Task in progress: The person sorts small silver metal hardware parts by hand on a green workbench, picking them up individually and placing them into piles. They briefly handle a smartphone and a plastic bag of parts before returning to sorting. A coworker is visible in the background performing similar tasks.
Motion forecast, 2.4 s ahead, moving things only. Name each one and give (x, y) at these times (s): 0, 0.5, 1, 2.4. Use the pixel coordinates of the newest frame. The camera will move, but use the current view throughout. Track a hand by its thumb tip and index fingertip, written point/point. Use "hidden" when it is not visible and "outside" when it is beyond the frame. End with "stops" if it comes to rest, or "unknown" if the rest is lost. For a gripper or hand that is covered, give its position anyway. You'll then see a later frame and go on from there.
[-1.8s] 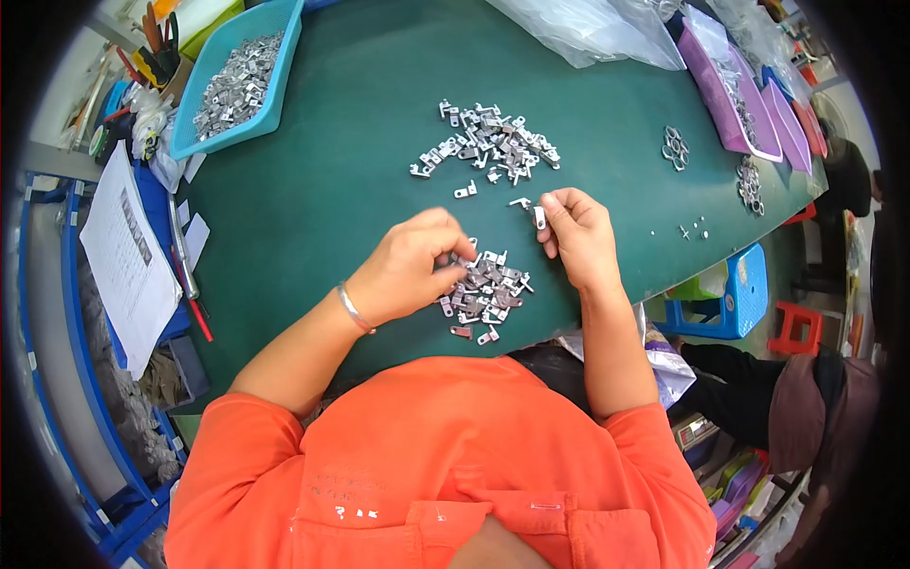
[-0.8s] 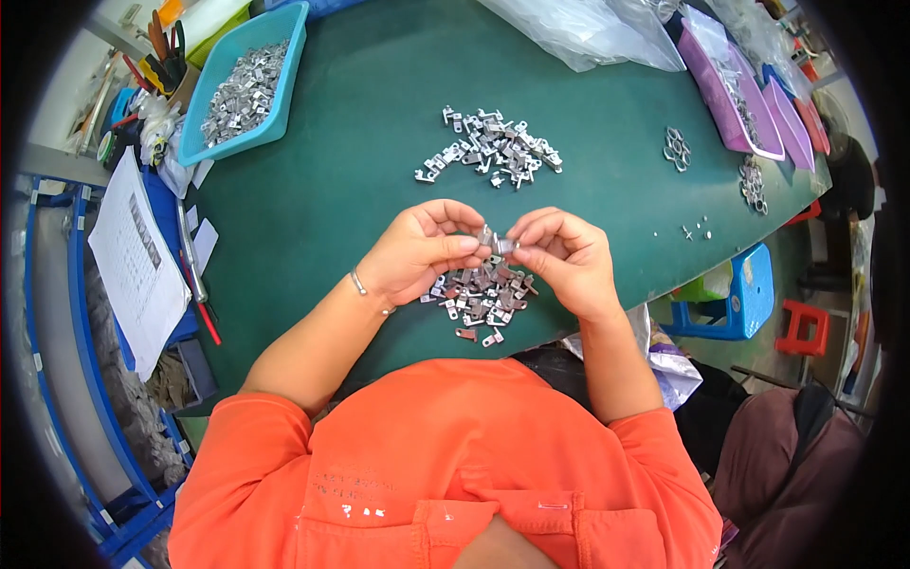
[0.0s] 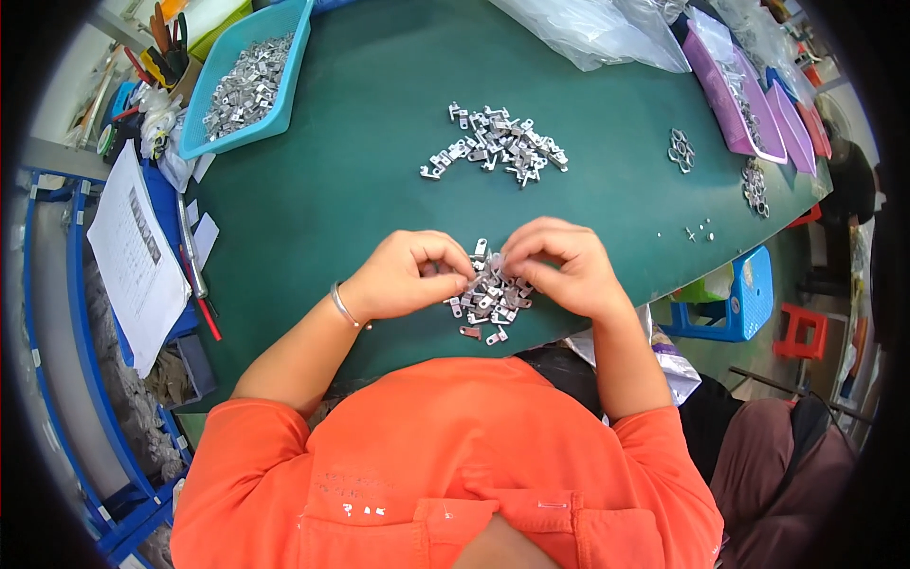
left hand: (458, 282)/(462, 280) (454, 204)/(448, 186) (472, 228)/(470, 212) (450, 186)/(450, 175)
right hand: (520, 268)/(514, 259) (541, 199)/(543, 181) (518, 245)/(515, 234) (527, 196)/(526, 195)

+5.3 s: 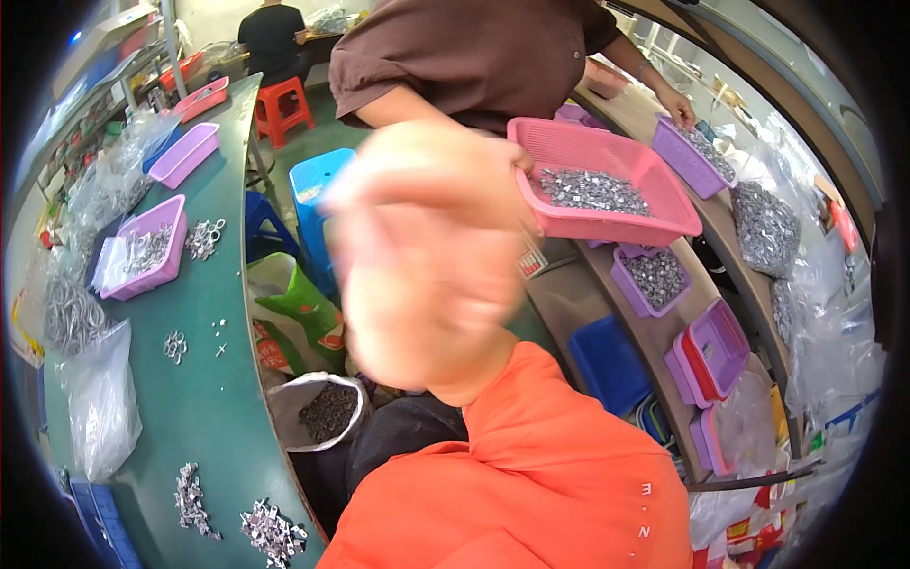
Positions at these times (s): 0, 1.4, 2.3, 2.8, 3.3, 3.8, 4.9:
white and purple woven sack: (378, 318) (378, 318) (403, 306) (403, 318) (398, 316) (411, 322) (419, 327)
white sack of dark parts: (318, 413) (318, 413) (318, 413) (318, 413) (318, 413) (318, 413) (338, 408)
left hand: outside/(149, 564) (424, 385)/(411, 366) (370, 397)/(362, 367) unknown
right hand: (344, 239)/(343, 201) outside (392, 365)/(389, 359) (405, 392)/(410, 388) (414, 378)/(416, 369) (439, 370)/(444, 363) (448, 371)/(447, 368)

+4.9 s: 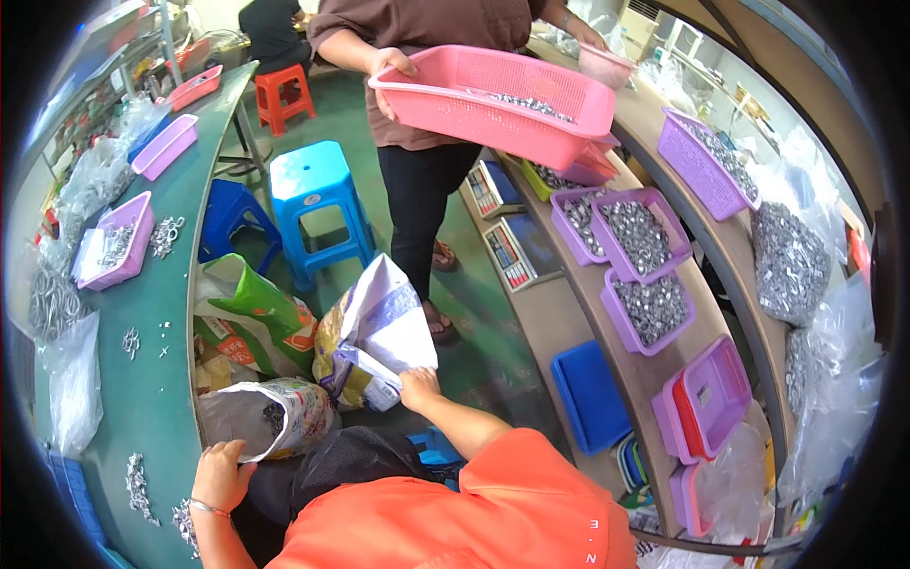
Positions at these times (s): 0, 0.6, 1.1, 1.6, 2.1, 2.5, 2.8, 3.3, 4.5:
white and purple woven sack: (375, 339) (371, 349) (375, 351) (371, 350) (363, 352) (353, 349) (326, 352) stops
pile of silver brackets: (185, 523) (185, 523) (185, 523) (185, 523) (185, 523) (185, 523) (185, 523) (207, 528) (191, 527)
left hand: (252, 471)/(243, 448) (249, 500)/(236, 490) (239, 494)/(242, 497) (243, 491)/(247, 495) (246, 492)/(249, 496) (251, 491)/(254, 494) (238, 508)/(234, 507) (185, 529)/(178, 528) (210, 517)/(168, 514)
right hand: (404, 388)/(404, 385) (390, 407)/(388, 401) (393, 415)/(393, 409) (378, 401)/(373, 391) (379, 404)/(371, 392) (371, 396)/(365, 394) (271, 395)/(257, 380) (237, 542)/(171, 514) (197, 524)/(185, 515)

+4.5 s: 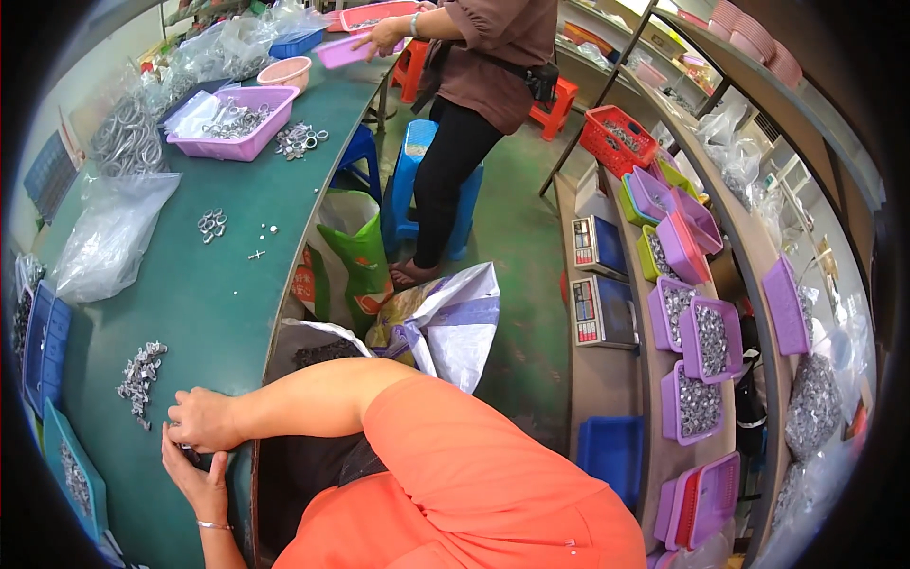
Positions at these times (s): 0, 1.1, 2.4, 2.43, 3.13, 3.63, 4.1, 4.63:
pile of silver brackets: (189, 450) (322, 319) hidden hidden hidden hidden hidden hidden
pile of silver brackets: (141, 380) (141, 380) (141, 380) (141, 380) (158, 364) (163, 414) (150, 414) (158, 420)
left hand: (221, 450)/(165, 425) (208, 432)/(198, 428) (141, 456)/(146, 448) (140, 457)/(146, 448) (138, 351)/(133, 340) (181, 423)/(143, 397) (200, 473)/(180, 452) (185, 485)/(180, 477)
right hand: (195, 447)/(185, 433) (297, 299)/(287, 296) (244, 417)/(233, 416) (253, 407)/(243, 406) (176, 389)/(148, 331) (178, 419)/(148, 395) (200, 440)/(175, 429) (216, 424)/(206, 418)

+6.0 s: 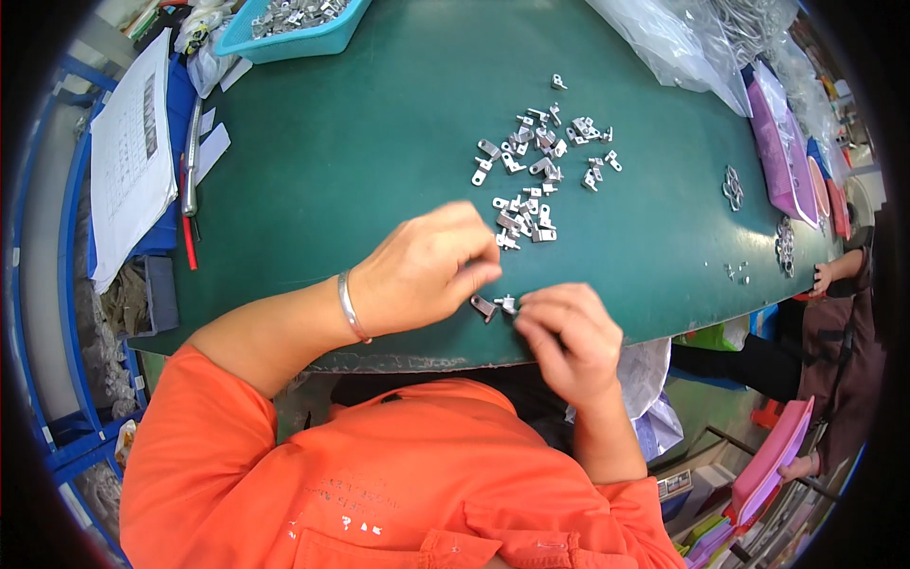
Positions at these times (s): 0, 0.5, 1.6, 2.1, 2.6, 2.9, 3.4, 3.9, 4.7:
left hand: (486, 270)/(490, 258) (484, 249)/(486, 239) (491, 249)/(506, 235) (493, 229)/(500, 217) (489, 202)/(492, 196) (489, 196)/(494, 193) (489, 212)/(492, 210) (483, 196)/(487, 193) (443, 115)/(452, 105)
right hand: (535, 310)/(538, 301) (559, 263)/(563, 258) (556, 262)/(558, 249) (584, 226)/(572, 221) (541, 252)/(544, 252) (533, 233)/(536, 228) (546, 259)/(543, 250) (561, 222)/(561, 211) (589, 208)/(568, 206)

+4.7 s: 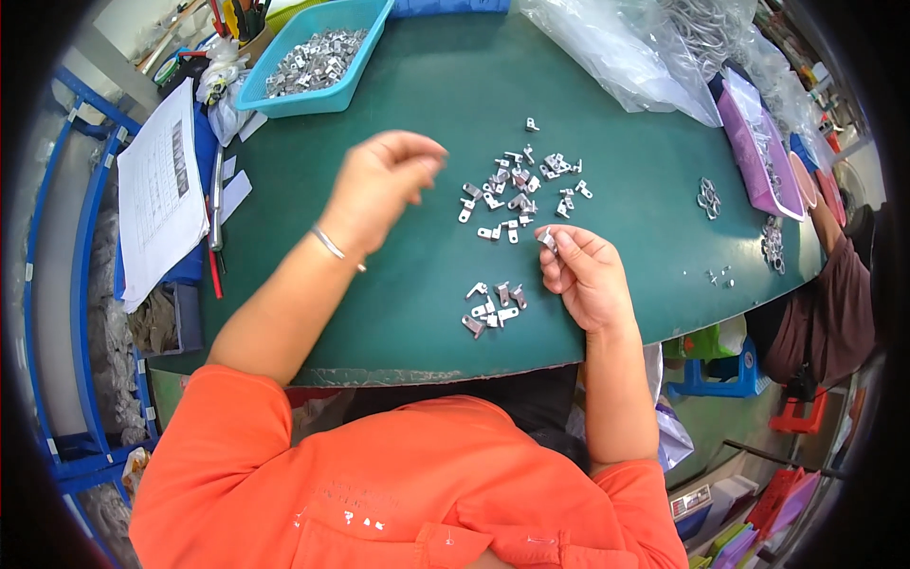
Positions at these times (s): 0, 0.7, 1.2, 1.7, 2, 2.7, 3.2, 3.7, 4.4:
small silver bracket: (547, 239) (529, 236) (526, 246) hidden hidden hidden hidden hidden hidden
small silver bracket: hidden hidden hidden (522, 218) (527, 229) (534, 248) (537, 244) (519, 260) (535, 236)
left hand: (429, 164)/(437, 154) (485, 227)/(494, 228) (488, 231)/(496, 235) (478, 240)/(478, 231) (467, 217)/(470, 203) (483, 243)/(489, 226) (486, 242)/(498, 220) (509, 288)/(503, 262) (494, 251)/(494, 234)
right hand: (560, 232)/(542, 232) (539, 235)/(534, 224) (535, 246)/(527, 238) (533, 224)/(530, 217) (542, 233)/(539, 222) (549, 238)/(543, 230) (553, 237)/(547, 225) (534, 254)/(529, 244) (547, 230)/(543, 224)

